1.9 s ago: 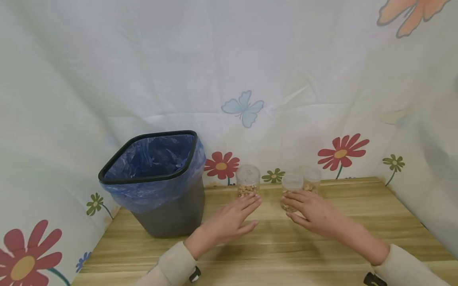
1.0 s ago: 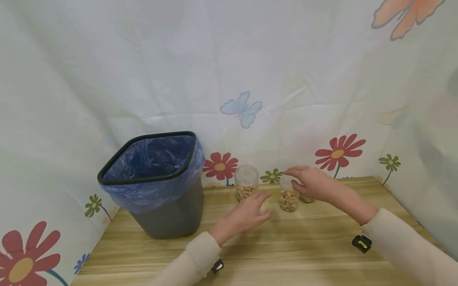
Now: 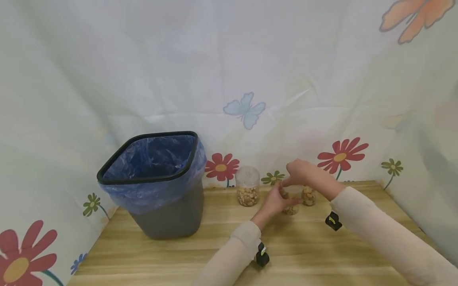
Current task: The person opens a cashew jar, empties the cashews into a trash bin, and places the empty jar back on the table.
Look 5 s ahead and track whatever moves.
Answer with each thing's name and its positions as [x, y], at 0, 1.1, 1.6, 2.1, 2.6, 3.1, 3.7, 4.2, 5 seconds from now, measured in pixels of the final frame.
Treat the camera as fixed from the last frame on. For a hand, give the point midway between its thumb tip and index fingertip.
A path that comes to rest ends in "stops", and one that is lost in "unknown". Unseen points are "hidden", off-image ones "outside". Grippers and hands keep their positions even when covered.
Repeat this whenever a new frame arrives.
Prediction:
clear plastic cashew jar: [291, 201] hidden [289, 202] [286, 200] [286, 199] [288, 200] [291, 200] [287, 204] [282, 209]
clear plastic jar lid: [291, 184] [288, 184] [288, 187] [286, 183] [286, 182] [288, 183] [289, 183] [286, 187] [282, 191]
right hand: [281, 180] [276, 185] [281, 186] [279, 185] [279, 186] [281, 186] [281, 186] [272, 187] [273, 191]

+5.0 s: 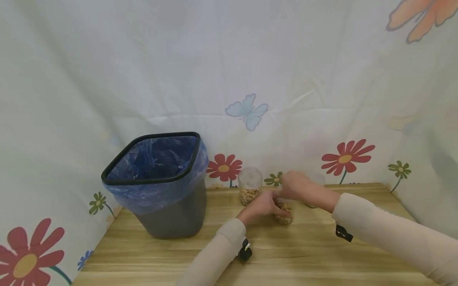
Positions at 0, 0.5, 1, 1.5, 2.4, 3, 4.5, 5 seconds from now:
clear plastic cashew jar: [284, 211] [281, 214] [279, 217] [280, 220] [279, 218] [276, 217] [265, 219] [265, 219]
clear plastic jar lid: [284, 194] [281, 196] [278, 199] [279, 201] [279, 198] [291, 199] [291, 225] [293, 227]
left hand: [285, 206] [279, 211] [279, 213] [280, 215] [279, 214] [276, 214] [265, 218] [266, 218]
right hand: [275, 193] [268, 196] [261, 195] [268, 201] [268, 200] [281, 204] [285, 220] [287, 225]

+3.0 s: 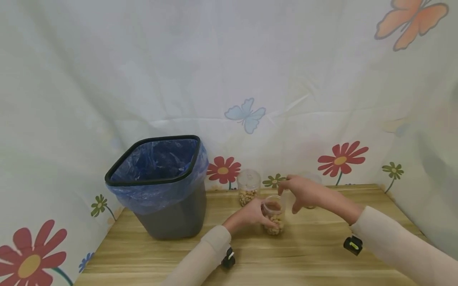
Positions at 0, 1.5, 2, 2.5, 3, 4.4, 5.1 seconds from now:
clear plastic cashew jar: [274, 217] [264, 219] [264, 219] [263, 220] [253, 222] [155, 191] [123, 153]
clear plastic jar lid: [288, 198] [289, 224] [291, 227] [290, 226] [291, 227] [289, 231] hidden
left hand: [274, 214] [264, 218] [264, 218] [264, 218] [255, 218] [164, 192] [134, 153]
right hand: [279, 204] [283, 219] [285, 225] [284, 225] [285, 225] [221, 182] [188, 164]

